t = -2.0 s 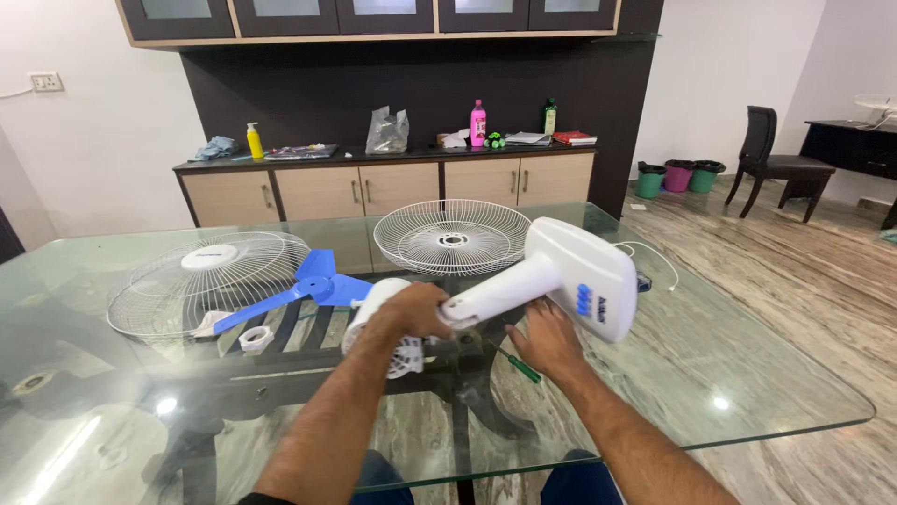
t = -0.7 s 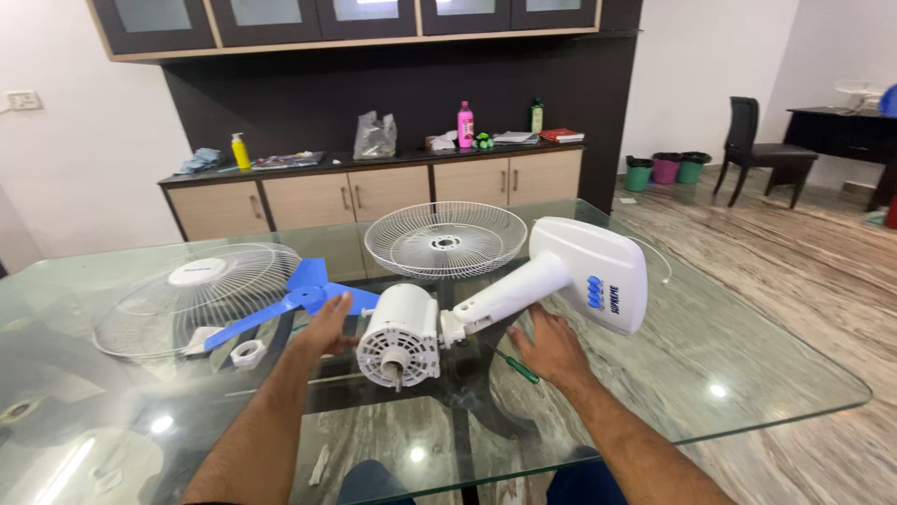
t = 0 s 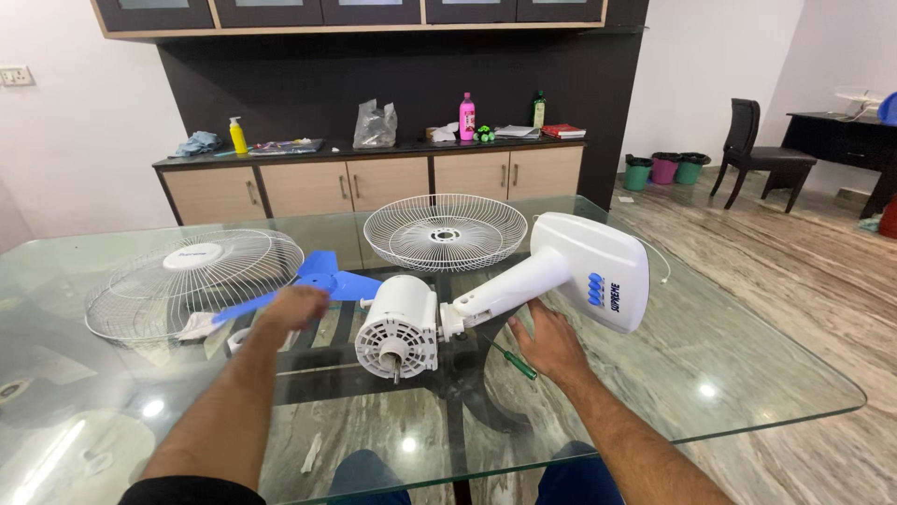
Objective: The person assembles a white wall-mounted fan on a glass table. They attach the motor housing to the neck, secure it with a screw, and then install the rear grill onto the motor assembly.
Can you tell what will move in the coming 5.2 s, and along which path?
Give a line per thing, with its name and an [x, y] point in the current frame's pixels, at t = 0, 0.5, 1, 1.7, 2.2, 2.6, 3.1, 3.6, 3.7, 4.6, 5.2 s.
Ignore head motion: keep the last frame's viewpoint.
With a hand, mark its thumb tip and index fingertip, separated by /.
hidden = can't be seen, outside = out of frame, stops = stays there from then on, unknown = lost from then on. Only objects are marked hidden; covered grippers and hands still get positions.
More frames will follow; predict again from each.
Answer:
blue three-blade fan propeller: [317, 283] [319, 263] [320, 277] stops
small screw with white knob: hidden hidden hidden hidden hidden hidden [472, 264] [515, 277] [519, 284] [531, 284] [488, 291]
left hand: [321, 301]/[329, 301] [337, 314]/[338, 287] [340, 310]/[338, 305] [445, 275]/[444, 275] [419, 280]/[417, 277] [420, 284]/[422, 281] [461, 288]/[457, 255] [453, 340]/[440, 305] [450, 342]/[437, 315] stops
right hand: [512, 321]/[529, 296] [517, 317]/[534, 290] [518, 322]/[531, 311] [499, 315]/[486, 282] [465, 325]/[473, 292] [474, 329]/[474, 290] [465, 310]/[460, 274] [489, 287]/[491, 276] [491, 294]/[493, 281] [494, 294]/[497, 280] [464, 288]/[458, 280]

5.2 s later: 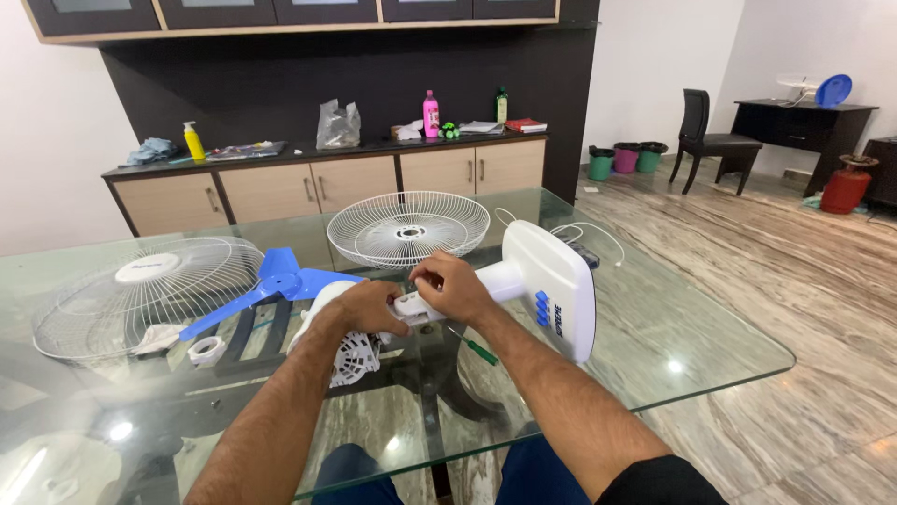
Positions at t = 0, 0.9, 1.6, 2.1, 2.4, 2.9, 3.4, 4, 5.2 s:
small screw with white knob: [418, 282] [406, 298] [407, 294] [404, 284] [406, 281] [404, 284] [409, 290] [419, 271] [406, 291]
right hand: [419, 284]/[414, 278] [418, 308]/[421, 300] [417, 301]/[403, 286] [404, 289]/[408, 272] [407, 283]/[410, 276] [403, 291]/[404, 276] [411, 297]/[401, 279] [421, 273]/[413, 262] [419, 297]/[397, 272]

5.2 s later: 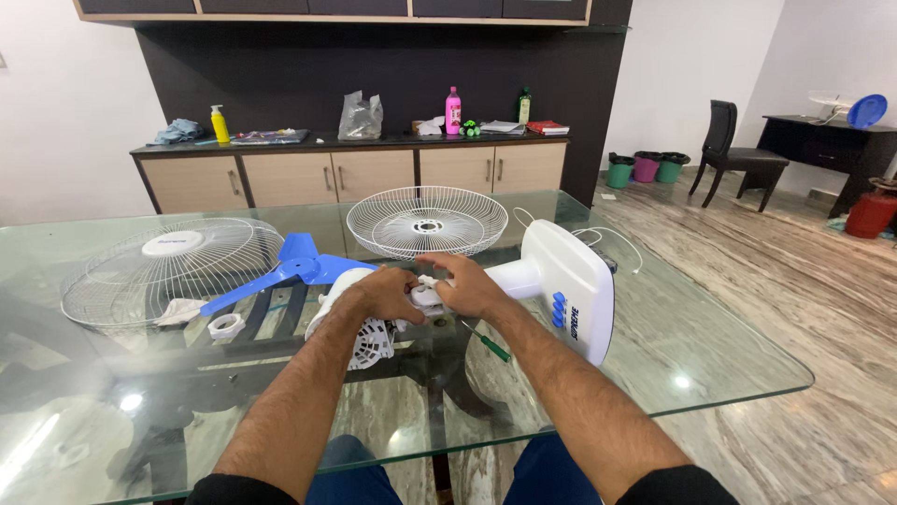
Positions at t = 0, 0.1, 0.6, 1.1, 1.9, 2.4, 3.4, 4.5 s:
right hand: [440, 287]/[420, 262] [436, 288]/[421, 267] [433, 281]/[432, 271] [434, 286]/[431, 270] [432, 285]/[426, 269] [436, 320]/[432, 275] [430, 294]/[426, 278] [435, 281]/[437, 273]

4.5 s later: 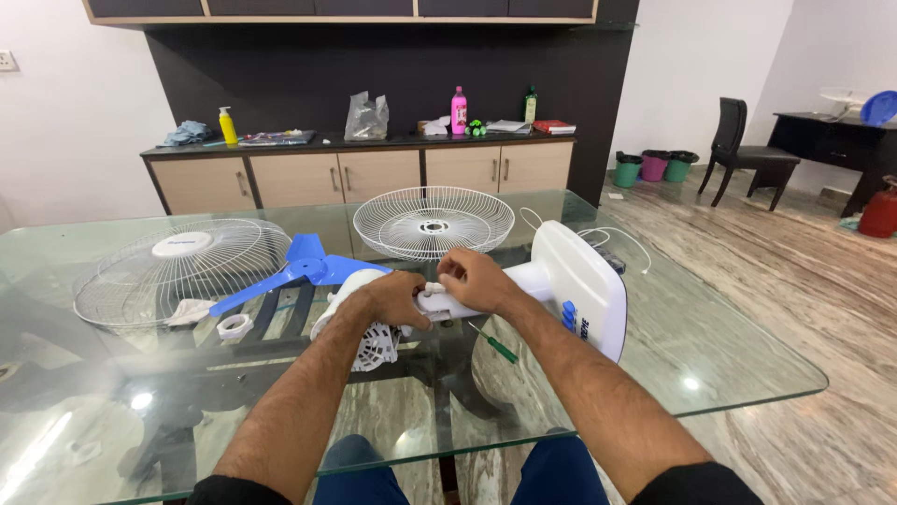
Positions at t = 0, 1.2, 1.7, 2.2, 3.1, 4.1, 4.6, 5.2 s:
right hand: [441, 281]/[443, 274] [438, 304]/[439, 283] [436, 308]/[447, 284] [447, 328]/[441, 288] [437, 300]/[426, 281] [426, 299]/[443, 287] [446, 299]/[429, 283] [434, 302]/[440, 286]

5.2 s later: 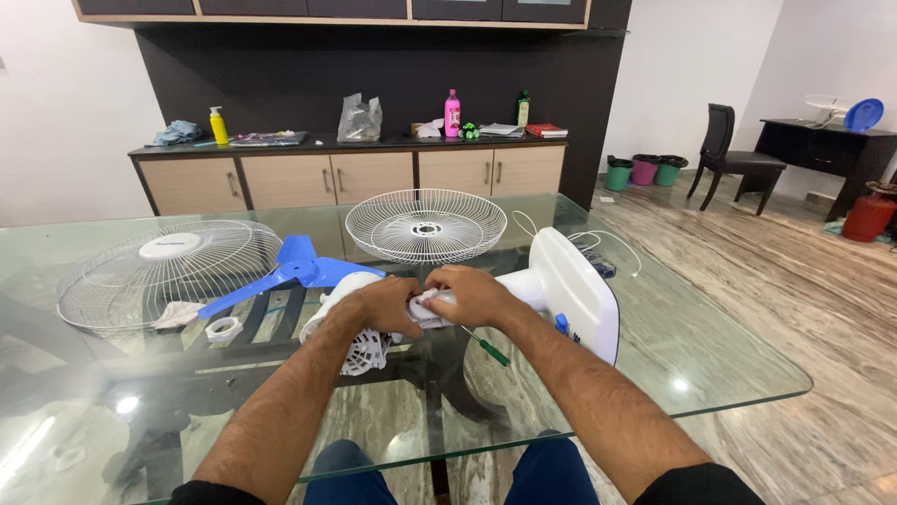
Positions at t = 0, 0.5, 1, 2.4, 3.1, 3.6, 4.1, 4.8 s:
white fan body with motor, neck and base: [502, 290] [498, 290] [497, 290] [485, 301] stops
left hand: [414, 336]/[416, 297] [414, 337]/[411, 302] [414, 337]/[410, 304] [420, 307]/[427, 295] [441, 302]/[412, 295] [437, 309]/[413, 296] [423, 301]/[438, 292] [408, 345]/[408, 305]
right hand: [426, 306]/[432, 289] [428, 306]/[438, 292] [429, 304]/[444, 295] [461, 297]/[427, 311] [459, 296]/[429, 311] [461, 297]/[428, 312] [457, 297]/[428, 311] [451, 302]/[428, 313]

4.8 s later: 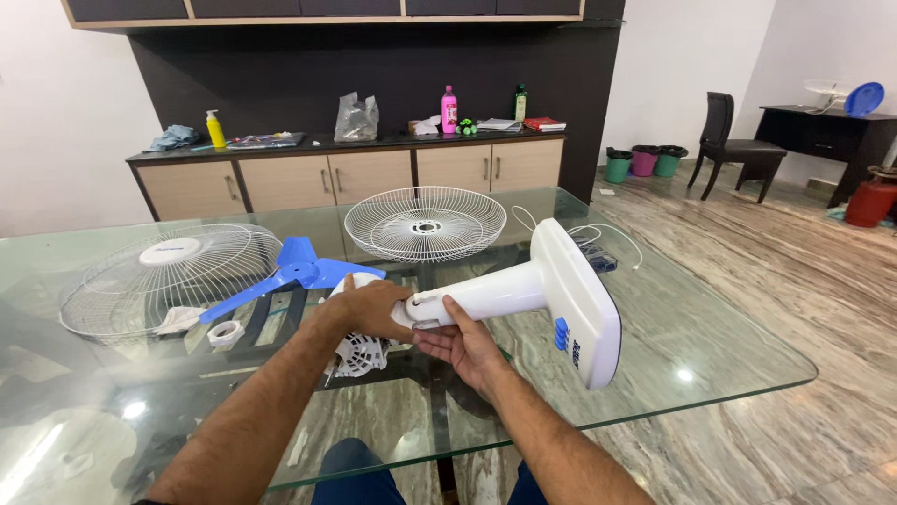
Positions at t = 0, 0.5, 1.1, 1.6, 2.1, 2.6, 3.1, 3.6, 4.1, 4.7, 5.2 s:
left hand: [409, 343]/[409, 304] [412, 343]/[421, 297] [425, 327]/[429, 284] [411, 300]/[431, 291] [412, 299]/[432, 297] [447, 291]/[406, 296] [446, 287]/[418, 298] [437, 288]/[422, 301] [418, 265]/[396, 286] [352, 283]/[348, 286] [350, 284]/[333, 281]

